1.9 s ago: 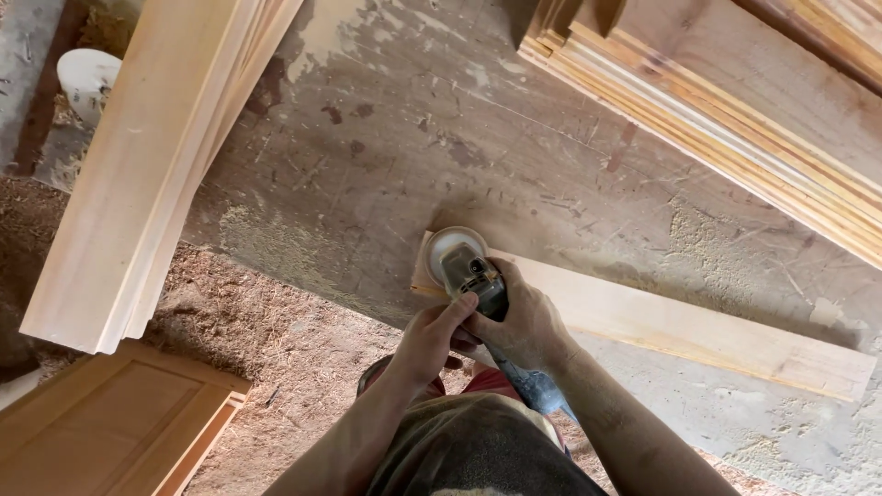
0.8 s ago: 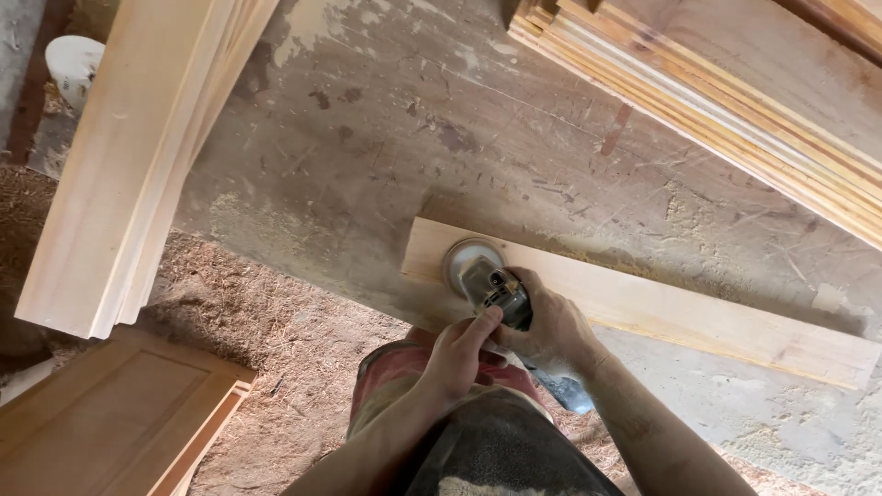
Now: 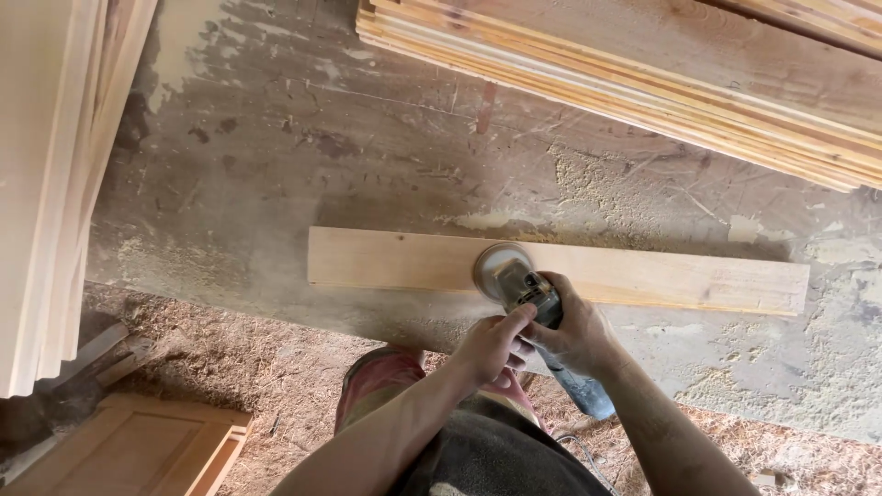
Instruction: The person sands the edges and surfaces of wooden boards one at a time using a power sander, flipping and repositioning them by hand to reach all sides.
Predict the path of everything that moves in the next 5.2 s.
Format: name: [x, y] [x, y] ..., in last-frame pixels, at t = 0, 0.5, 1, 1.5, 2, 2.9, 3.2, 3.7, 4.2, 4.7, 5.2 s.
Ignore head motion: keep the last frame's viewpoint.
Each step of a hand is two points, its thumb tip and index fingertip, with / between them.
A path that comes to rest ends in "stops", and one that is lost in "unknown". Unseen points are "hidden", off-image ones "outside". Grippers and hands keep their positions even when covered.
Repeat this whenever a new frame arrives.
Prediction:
blue corded disc sander: [544, 317] [585, 327] [646, 336] [507, 315] [603, 292] [664, 286] [611, 292] [471, 285] [586, 287] [666, 292] [584, 291]
long pale wooden board: [558, 271] [558, 271] [549, 272] [549, 264] [538, 257] [543, 257] [543, 260] [522, 250] [472, 260] [480, 253] [474, 243]
left hand: [525, 306]/[530, 334] [459, 292]/[443, 278] [365, 280]/[337, 224] [362, 314]/[339, 250] [357, 312]/[327, 249] [355, 318]/[322, 252] [354, 315]/[321, 250] [336, 315]/[311, 251] [283, 315]/[246, 246] [297, 282]/[232, 245] [290, 277]/[228, 243]
right hand: [514, 326]/[539, 277] [557, 326]/[583, 286] [629, 321]/[653, 293] [484, 327]/[513, 276] [585, 281]/[615, 253] [655, 257]/[662, 247] [592, 276]/[615, 252] [442, 294]/[474, 249] [562, 276]/[592, 248] [660, 260]/[669, 252] [564, 276]/[590, 255]

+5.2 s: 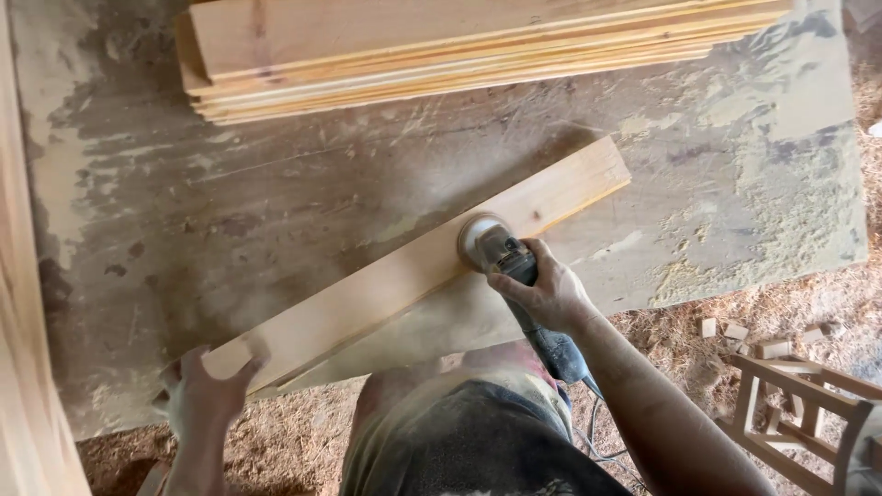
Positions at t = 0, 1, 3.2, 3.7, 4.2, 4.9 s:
blue corded disc sander: [521, 284] [454, 308] [643, 238] [640, 251] [613, 262] [490, 292]
long pale wooden board: [420, 267] [387, 293] hidden hidden [442, 273] [405, 280]
left hand: [260, 364]/[196, 352] [296, 360]/[239, 326] unknown
right hand: [491, 279]/[520, 244] [419, 324]/[447, 271] [628, 210]/[644, 198] [625, 228]/[642, 212] [592, 246]/[615, 224] [468, 299]/[491, 253]

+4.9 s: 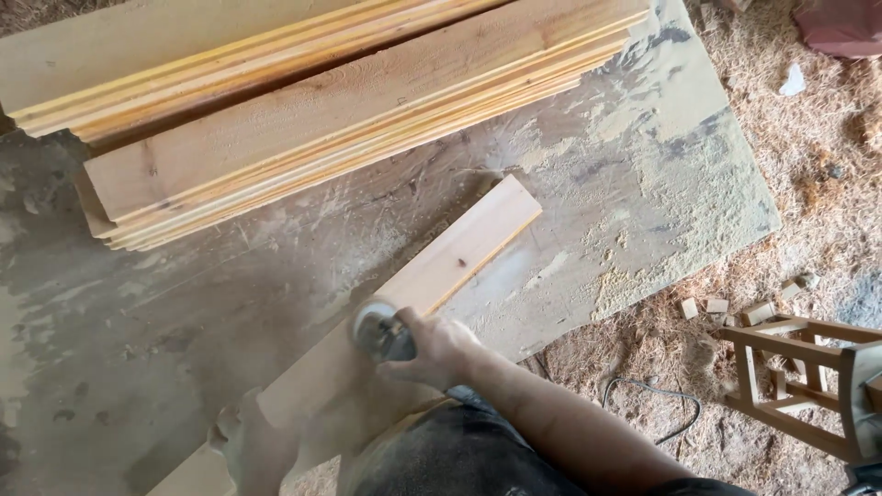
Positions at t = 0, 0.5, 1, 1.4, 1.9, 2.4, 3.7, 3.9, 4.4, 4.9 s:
blue corded disc sander: [407, 353] [512, 277] [463, 334] [399, 411] [444, 421] [397, 433] [251, 480] [277, 463] [307, 451] [240, 478]
long pale wooden board: [347, 351] [355, 359] [336, 364] [350, 357] [368, 320] [387, 309] [346, 328] [363, 319] [374, 312] [357, 320]
left hand: [307, 413]/[253, 391] [313, 417]/[257, 398] [303, 419]/[242, 400] [205, 485]/[169, 458] [228, 458]/[185, 448] [242, 438]/[223, 425] [231, 435]/[226, 423] [232, 433]/[230, 419] [232, 444]/[222, 429] [233, 435]/[226, 422]
right hand: [383, 367]/[404, 313] [478, 268]/[505, 230] [429, 339]/[453, 291] [369, 429]/[387, 361] [417, 410]/[443, 355] [353, 440]/[390, 365] outside/[249, 425] [236, 493]/[273, 410] [269, 479]/[301, 397] outside/[239, 428]

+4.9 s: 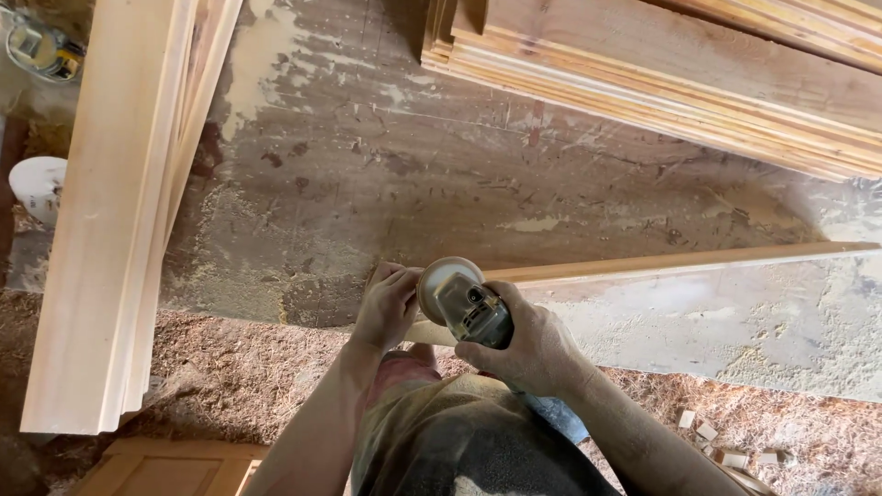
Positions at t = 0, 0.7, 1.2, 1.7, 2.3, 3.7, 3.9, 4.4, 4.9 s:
blue corded disc sander: [495, 336] [541, 342] [651, 348] [750, 343] [834, 351] [748, 339] [785, 345] [758, 353] [816, 363]
long pale wooden board: [641, 266] [651, 268] [631, 278] [595, 279] [507, 285] [501, 280] [492, 284] [484, 285] [479, 283]
left hand: [424, 292]/[432, 278] [423, 296]/[433, 276] [417, 304]/[420, 286] [401, 310]/[402, 292] [321, 316]/[314, 292] [426, 293]/[428, 273] [412, 301]/[417, 277] [406, 307]/[406, 282] [398, 303]/[400, 274]
right hand: [460, 352]/[488, 292] [509, 349]/[538, 292] [624, 339]/[644, 298] [733, 322]/[735, 298] [859, 318]/[846, 318] [736, 322]/[738, 299] [785, 319]/[774, 302] [747, 333]/[750, 305] [817, 330]/[801, 316]

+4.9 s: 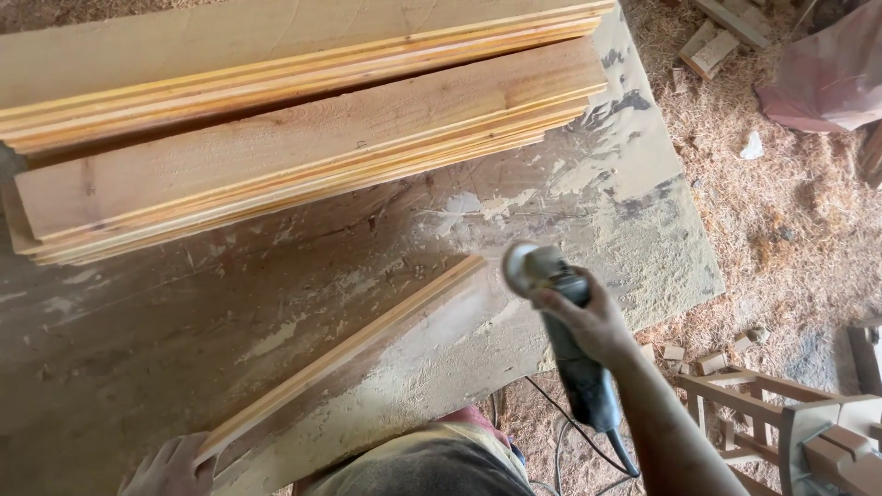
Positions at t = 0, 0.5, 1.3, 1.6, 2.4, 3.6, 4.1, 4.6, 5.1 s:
blue corded disc sander: [568, 328] [520, 372] outside outside [258, 478] outside [261, 465] [337, 419] [416, 372]
long pale wooden board: [306, 382] [291, 364] [300, 339] [263, 360] [252, 365] [270, 357] [286, 342] [304, 334] [320, 329]
left hand: [210, 461]/[201, 431] [272, 422]/[239, 383] [217, 391]/[179, 360] [204, 394]/[175, 361] [199, 390]/[175, 368] [183, 400]/[170, 373] [197, 410]/[175, 371] [220, 409]/[189, 377] [242, 404]/[207, 372]
right hand: [540, 303]/[552, 280] [503, 356]/[519, 318] outside/[197, 487] outside outside/[351, 470] outside/[215, 494] outside/[259, 422] [307, 457]/[330, 382] [386, 399]/[403, 338]

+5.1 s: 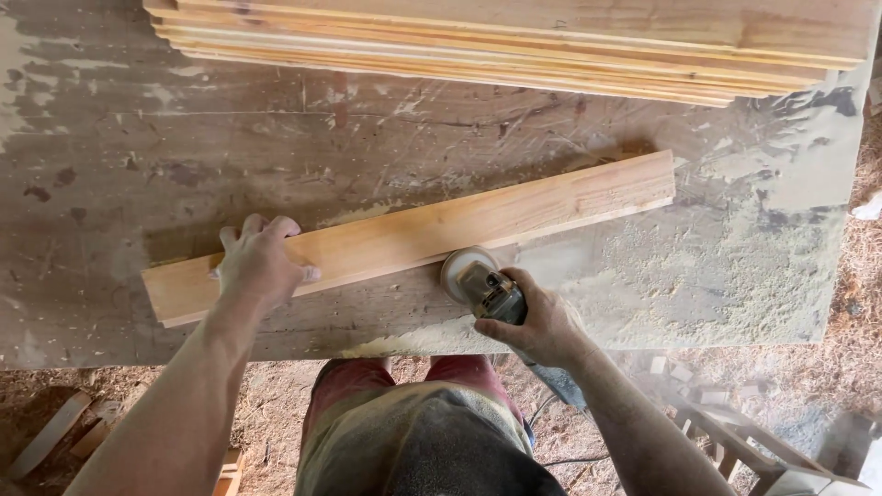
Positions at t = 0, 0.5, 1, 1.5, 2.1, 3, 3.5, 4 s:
blue corded disc sander: [509, 314] [595, 293] [664, 279] [727, 279] [660, 314] [542, 368] [353, 378] [259, 380]
long pale wooden board: [416, 236] [418, 243] [412, 248] [411, 252] [400, 254] [458, 246] [444, 265] [403, 273]
left hand: [324, 277]/[299, 234] [329, 284]/[305, 240] [329, 290]/[304, 246] [331, 293]/[301, 249] [325, 295]/[294, 250] [218, 327]/[176, 276] [226, 321]/[216, 299] [220, 317]/[217, 301]
right hand: [477, 328]/[500, 277] [570, 304]/[585, 257] [641, 284]/[648, 248] [711, 269]/[709, 241] [641, 314]/[648, 276] [528, 363]/[554, 312] [304, 376]/[365, 308] [203, 391]/[274, 315]

